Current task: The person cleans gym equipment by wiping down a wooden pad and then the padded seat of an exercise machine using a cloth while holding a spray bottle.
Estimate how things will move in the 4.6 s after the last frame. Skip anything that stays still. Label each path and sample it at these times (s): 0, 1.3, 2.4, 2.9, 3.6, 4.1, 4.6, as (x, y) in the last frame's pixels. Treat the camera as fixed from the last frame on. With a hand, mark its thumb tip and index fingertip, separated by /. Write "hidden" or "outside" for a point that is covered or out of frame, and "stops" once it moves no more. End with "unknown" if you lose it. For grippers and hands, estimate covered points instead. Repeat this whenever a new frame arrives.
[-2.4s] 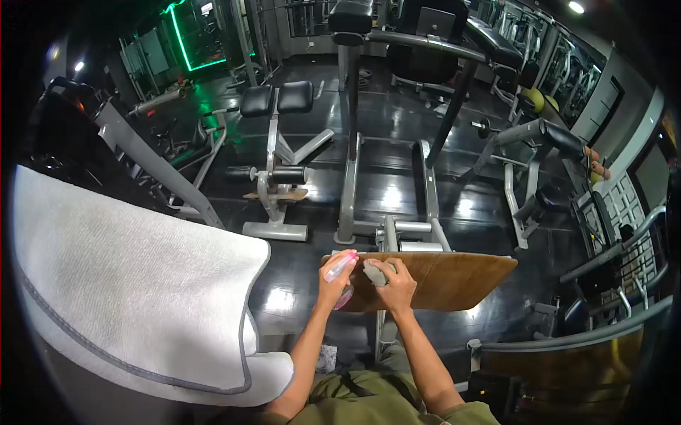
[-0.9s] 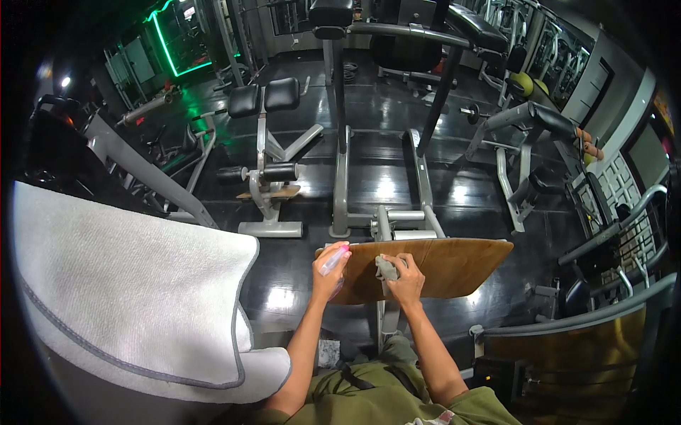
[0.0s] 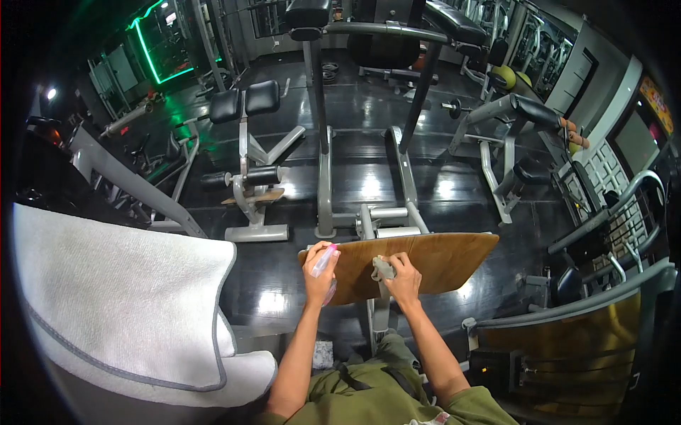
clear spray bottle with pink nozzle: (326, 269) (373, 259) stops
small grey cleaning cloth: (382, 270) (405, 252) (416, 261) (424, 256) (436, 243) (444, 247) (450, 246)
left hand: (336, 254)/(337, 250) (382, 242)/(381, 243) stops
right hand: (382, 270)/(386, 260) (406, 255)/(403, 241) (421, 262)/(414, 251) (425, 258)/(424, 245) (434, 242)/(436, 230) (443, 247)/(445, 235) (448, 246)/(450, 233)

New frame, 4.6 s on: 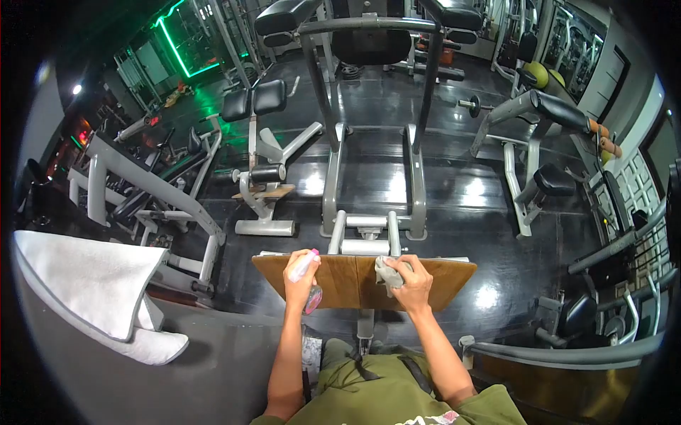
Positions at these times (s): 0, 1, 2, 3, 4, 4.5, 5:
clear spray bottle with pink nozzle: (306, 276) (350, 274) (357, 285) (380, 274) (390, 272) stops
small grey cleaning cloth: (388, 274) (397, 278) (409, 275) (424, 276) (429, 276) (433, 275) (443, 272)
left hand: (318, 260)/(316, 259) (367, 266)/(365, 267) (366, 271)/(368, 270) (396, 268)/(397, 263) (408, 266)/(410, 261) stops
right hand: (389, 274)/(388, 261) (396, 275)/(397, 265) (406, 278)/(407, 262) (425, 278)/(427, 264) (426, 276)/(438, 265) (430, 273)/(442, 265) (441, 269)/(453, 260)

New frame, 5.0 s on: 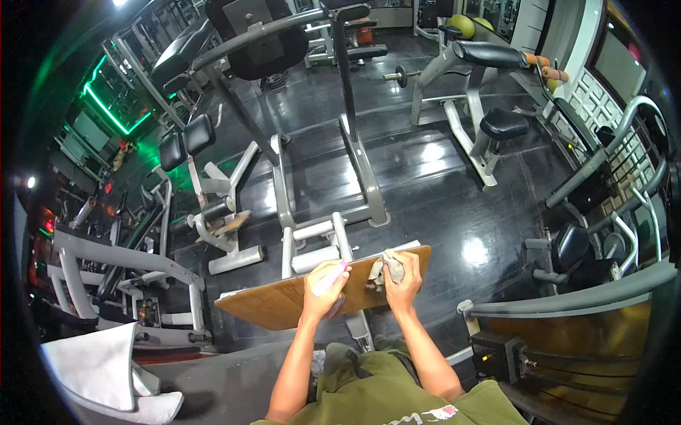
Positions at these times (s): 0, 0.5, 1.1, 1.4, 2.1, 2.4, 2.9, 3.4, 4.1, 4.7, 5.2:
clear spray bottle with pink nozzle: (331, 285) (332, 284) (346, 280) (375, 270) (378, 269) (378, 269) (378, 271) (378, 273) (376, 275) (362, 300) (348, 306)
small grey cleaning cloth: (387, 268) (392, 266) (402, 267) (407, 264) (416, 268) (428, 257) (425, 262) (421, 271) (409, 288) (402, 287) (399, 285)
left hand: (346, 275)/(347, 269) (346, 274)/(347, 268) (361, 270)/(362, 263) (392, 265)/(393, 257) (394, 265)/(395, 258) (394, 265)/(395, 260) (394, 268)/(396, 262) (394, 270)/(396, 264) (391, 270)/(392, 264) (376, 293)/(369, 297) (360, 299)/(356, 304)
right hand: (384, 265)/(394, 254) (392, 262)/(400, 255) (401, 263)/(409, 255) (402, 262)/(412, 253) (416, 267)/(424, 260) (429, 251)/(435, 246) (427, 258)/(434, 254) (427, 265)/(432, 265) (413, 280)/(419, 279) (407, 277)/(414, 277) (402, 279)/(408, 275)

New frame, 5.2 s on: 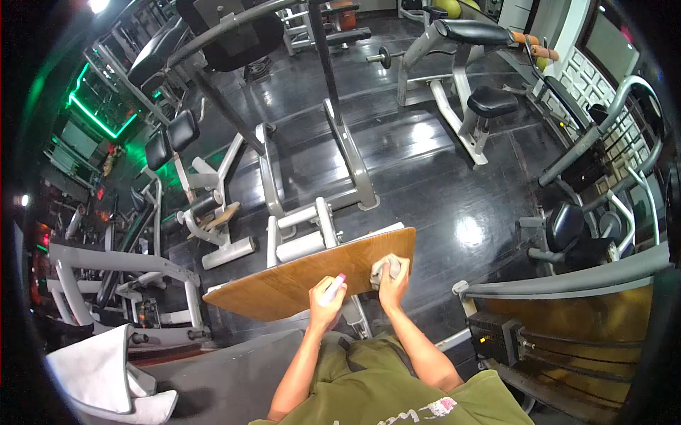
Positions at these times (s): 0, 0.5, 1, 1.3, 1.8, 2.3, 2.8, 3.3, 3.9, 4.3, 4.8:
clear spray bottle with pink nozzle: (332, 293) (327, 304) (313, 303) (310, 307) (306, 312) (295, 320) (287, 329) (279, 333) (254, 339) (246, 342) (240, 340)
small grey cleaning cloth: (384, 270) (374, 268) (364, 267) (364, 279) (352, 282) (336, 284) (317, 286) (306, 286) (289, 297) (279, 299) (269, 300)
left hand: (344, 286)/(340, 291) (341, 297)/(339, 300) (324, 291)/(323, 293) (321, 294)/(321, 296) (316, 299)/(315, 300) (303, 307)/(304, 306) (293, 315)/(293, 313) (284, 320)/(285, 321) (258, 327)/(259, 326) (251, 330)/(254, 330) (247, 331)/(249, 330)
right hand: (387, 263)/(394, 259) (372, 266)/(380, 259) (362, 266)/(368, 257) (362, 279)/(362, 271) (354, 282)/(348, 275) (338, 283)/(332, 275) (318, 284)/(316, 278) (307, 284)/(304, 277) (294, 293)/(286, 286) (286, 297)/(279, 290) (275, 298)/(270, 291)

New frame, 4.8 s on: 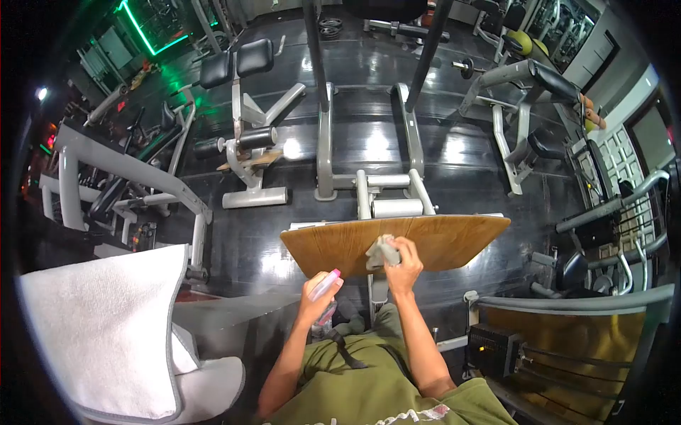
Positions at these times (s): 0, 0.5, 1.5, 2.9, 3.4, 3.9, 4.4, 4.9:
clear spray bottle with pink nozzle: (325, 293) (321, 293) (304, 298) (286, 303) (281, 309) (282, 311) (283, 315) (289, 312)
small grey cleaning cloth: (383, 252) (365, 260) (340, 267) (314, 271) (302, 272) (294, 280) (302, 283) (319, 284)
left hand: (341, 283)/(339, 283) (336, 280)/(335, 280) (316, 283)/(315, 286) (295, 288)/(296, 292) (290, 295)/(290, 299) (290, 297)/(290, 302) (291, 300)/(290, 307) (297, 297)/(297, 303)
right hand: (388, 251)/(392, 242) (371, 260)/(372, 247) (345, 265)/(342, 256) (316, 272)/(311, 260) (303, 268)/(308, 262) (295, 267)/(304, 268) (306, 269)/(310, 270) (322, 273)/(327, 274)

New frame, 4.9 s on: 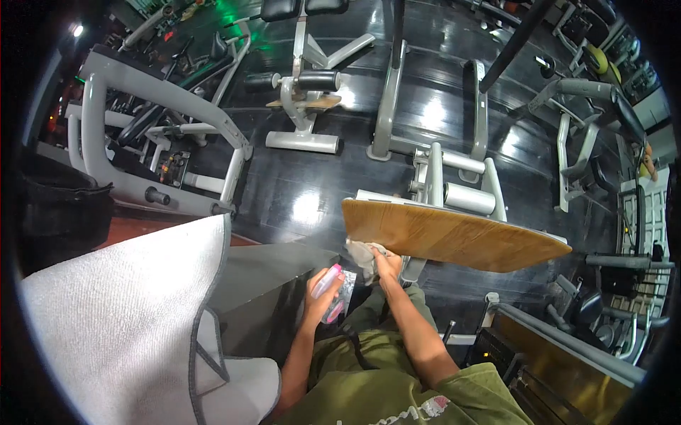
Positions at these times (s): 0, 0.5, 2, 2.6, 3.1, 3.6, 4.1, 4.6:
clear spray bottle with pink nozzle: (330, 290) (342, 284) (365, 276) (368, 279) (375, 279) (382, 277) (401, 280) (417, 286)
small grey cleaning cloth: (364, 257) (378, 260) (417, 260) (435, 255) (446, 256) (463, 258) (471, 260) (478, 260)
left hand: (343, 276)/(340, 282) (357, 271)/(354, 275) (382, 264)/(379, 268) (384, 269)/(380, 274) (393, 269)/(386, 274) (399, 268)/(392, 274) (419, 276)/(414, 277) (435, 283)/(431, 282)
right hand: (370, 247)/(374, 248) (383, 247)/(385, 248) (421, 250)/(425, 253) (436, 255)/(447, 252) (449, 256)/(460, 255) (460, 261)/(472, 255) (472, 263)/(484, 260) (485, 260)/(492, 262)

